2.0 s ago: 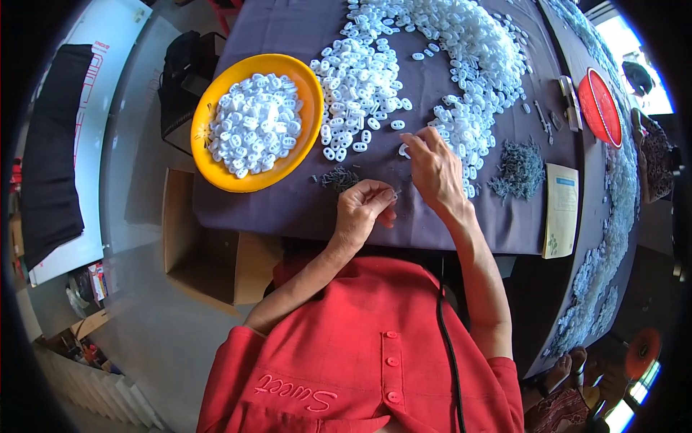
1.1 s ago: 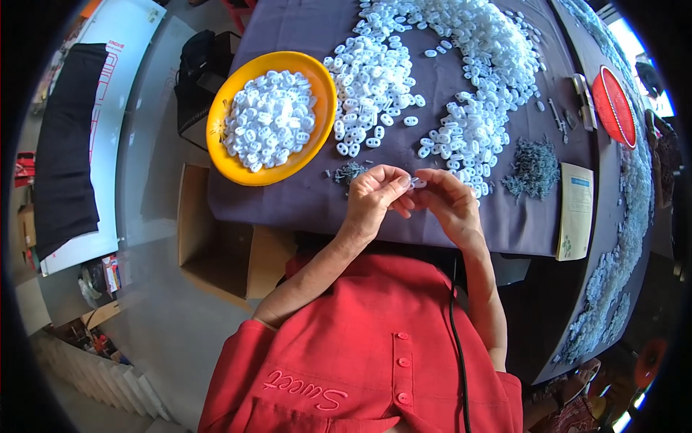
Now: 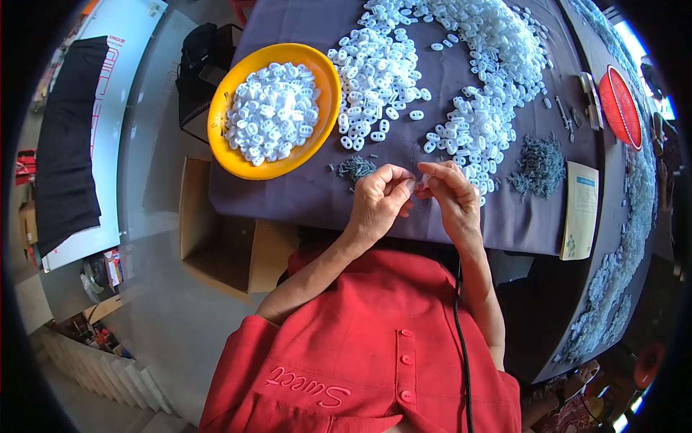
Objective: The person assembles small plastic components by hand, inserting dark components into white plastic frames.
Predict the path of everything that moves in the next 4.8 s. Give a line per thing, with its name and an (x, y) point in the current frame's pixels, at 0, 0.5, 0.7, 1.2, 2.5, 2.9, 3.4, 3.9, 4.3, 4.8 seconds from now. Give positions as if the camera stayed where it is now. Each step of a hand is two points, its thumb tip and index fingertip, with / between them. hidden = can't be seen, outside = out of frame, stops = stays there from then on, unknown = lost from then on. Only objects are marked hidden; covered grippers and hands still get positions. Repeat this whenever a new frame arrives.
white oval plastic frame: (424, 181) (424, 182) (424, 183) (417, 181) (412, 180) (407, 187) (406, 189) stops
left hand: (412, 181)/(412, 182) (412, 182)/(413, 185) (413, 183)/(412, 185) (412, 179)/(413, 180) (409, 175)/(413, 178) (403, 179)/(412, 185) (402, 182)/(408, 188) (402, 183)/(410, 190) (399, 184)/(407, 192) (400, 188)/(407, 195)
right hand: (431, 179)/(421, 166) (430, 181)/(421, 167) (429, 182)/(422, 171) (422, 188)/(422, 174) (410, 190)/(413, 170) (409, 198)/(408, 179) (408, 198)/(408, 183) (405, 200)/(408, 182) (405, 199)/(408, 186) (406, 201)/(406, 188)

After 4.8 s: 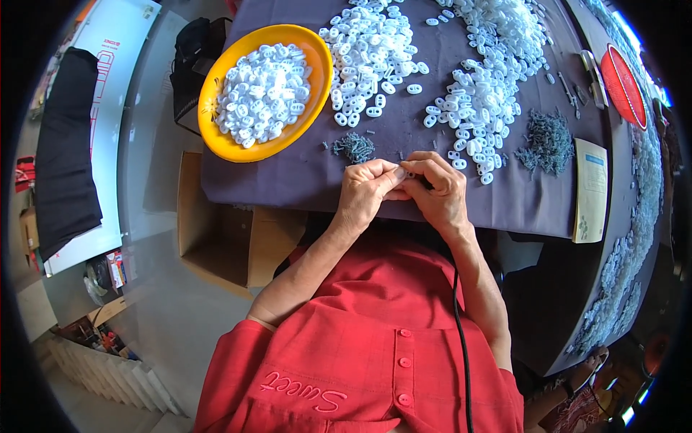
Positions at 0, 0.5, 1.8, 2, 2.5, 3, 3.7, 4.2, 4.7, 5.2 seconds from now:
left hand: (401, 166)/(408, 174) (399, 163)/(407, 172) (415, 177)/(414, 182) (414, 178)/(414, 183) (407, 167)/(411, 176) (406, 167)/(410, 172) (403, 168)/(410, 169) (398, 164)/(405, 167) (401, 172)/(406, 177) (398, 174)/(399, 179)
right hand: (407, 180)/(406, 165) (405, 175)/(406, 160) (420, 173)/(419, 165) (422, 172)/(420, 164) (414, 178)/(413, 169) (416, 183)/(422, 165) (412, 176)/(420, 166) (409, 179)/(414, 160) (415, 183)/(411, 162) (413, 184)/(409, 165)

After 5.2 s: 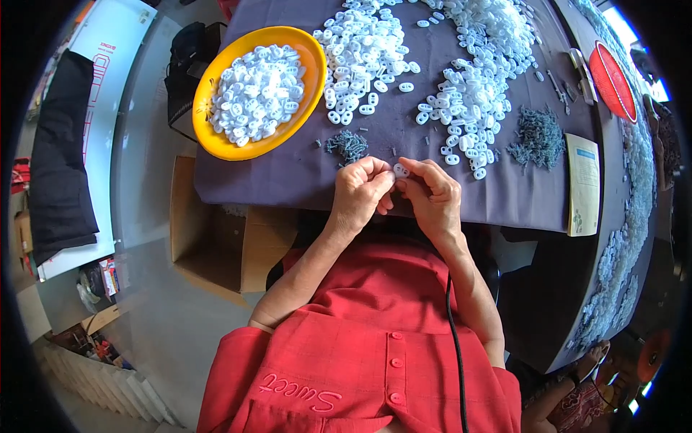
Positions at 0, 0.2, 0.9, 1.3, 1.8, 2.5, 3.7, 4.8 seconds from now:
white oval plastic frame: (400, 171) (402, 172) (403, 172) (401, 173) (404, 173) (410, 171) (411, 169) (412, 162)
left hand: (391, 170)/(393, 176) (390, 170)/(393, 175) (395, 171)/(398, 173) (392, 171)/(394, 175) (394, 168)/(397, 175) (400, 163)/(407, 163) (399, 160)/(405, 170) (401, 157)/(407, 164)
right hand: (407, 181)/(402, 162) (404, 184)/(401, 164) (409, 179)/(402, 164) (402, 185)/(402, 165) (406, 183)/(404, 164) (408, 183)/(406, 158) (407, 177)/(408, 158) (411, 171)/(414, 149)

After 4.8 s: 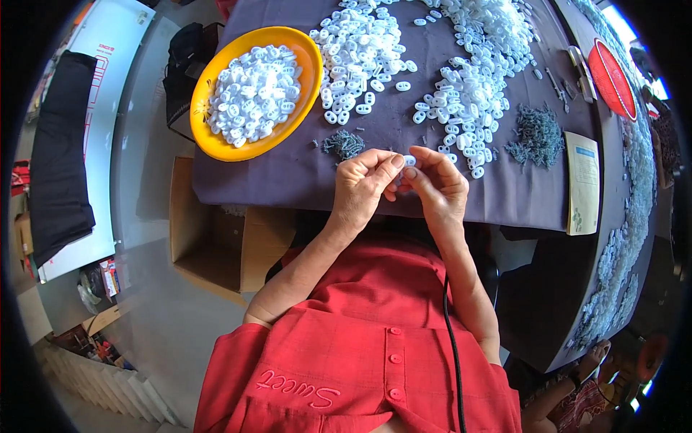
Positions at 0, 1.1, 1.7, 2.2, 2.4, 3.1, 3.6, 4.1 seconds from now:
small white plastic insert: hidden hidden hidden hidden hidden hidden (438, 149) (429, 163)
left hand: (398, 156)/(404, 163) (388, 157)/(389, 168) (277, 98)/(279, 98) (359, 129)/(361, 124) (401, 136)/(401, 131) (429, 136)/(433, 130) (433, 148)/(430, 145) (429, 161)/(429, 159)
right hand: (408, 171)/(411, 149) (395, 179)/(394, 154) (431, 146)/(429, 137) (428, 148)/(429, 146) (456, 165)/(457, 161) (482, 176)/(484, 170) (481, 175)/(480, 171) (436, 165)/(435, 161)

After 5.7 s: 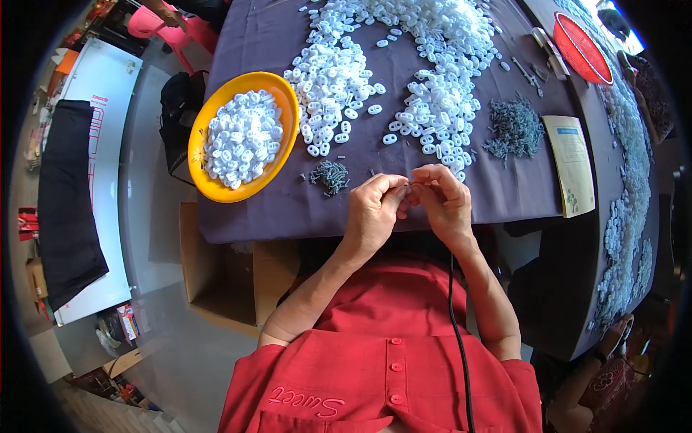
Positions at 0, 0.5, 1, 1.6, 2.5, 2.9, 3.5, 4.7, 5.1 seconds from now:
small white plastic insert: (409, 186) hidden hidden (394, 187) (404, 185) (401, 185) (409, 171) (465, 177) (465, 182)
white oval plastic frame: hidden (429, 169) (429, 169) (429, 169) (429, 169) (429, 169) (422, 164) (483, 176) (484, 178)
left hand: (407, 187)/(410, 185) (401, 188)/(405, 188) (396, 186)/(399, 184) (390, 183)/(392, 181) (399, 181)/(401, 179) (398, 181)/(400, 181) (404, 169)/(406, 169) (462, 174)/(463, 178) (465, 178)/(466, 181)
right hand: (421, 186)/(417, 178) (414, 188)/(410, 182) (409, 195)/(408, 180) (503, 166)/(508, 164) (447, 185)/(443, 179) (490, 165)/(487, 160) (429, 180)/(425, 169) (486, 180)/(482, 166) (488, 182)/(483, 168)

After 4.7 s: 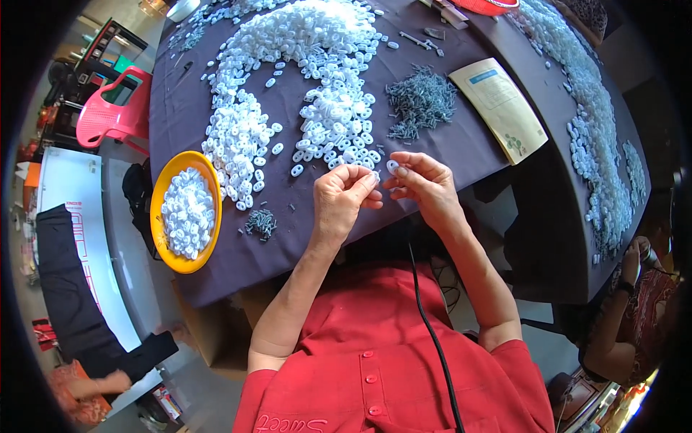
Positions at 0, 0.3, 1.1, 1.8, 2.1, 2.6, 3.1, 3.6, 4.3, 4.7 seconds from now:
white oval plastic frame: (393, 167) (392, 169) (392, 168) (375, 174) (371, 174) (367, 181) (362, 186) (353, 192) (355, 194) (333, 189)
left hand: (371, 174)/(375, 176) (376, 177)/(380, 178) (376, 179)/(378, 182) (375, 179)/(377, 184) (368, 176)/(373, 177) (368, 176)/(372, 177) (358, 178)/(368, 181) (349, 189)/(358, 190) (345, 191)/(355, 192) (323, 187)/(331, 187)
right hand: (399, 168)/(392, 157) (400, 170)/(391, 159) (397, 171)/(389, 160) (385, 179)/(378, 170) (377, 187)/(371, 169) (371, 189)/(366, 169) (363, 191)/(359, 174) (359, 199)/(353, 183) stops

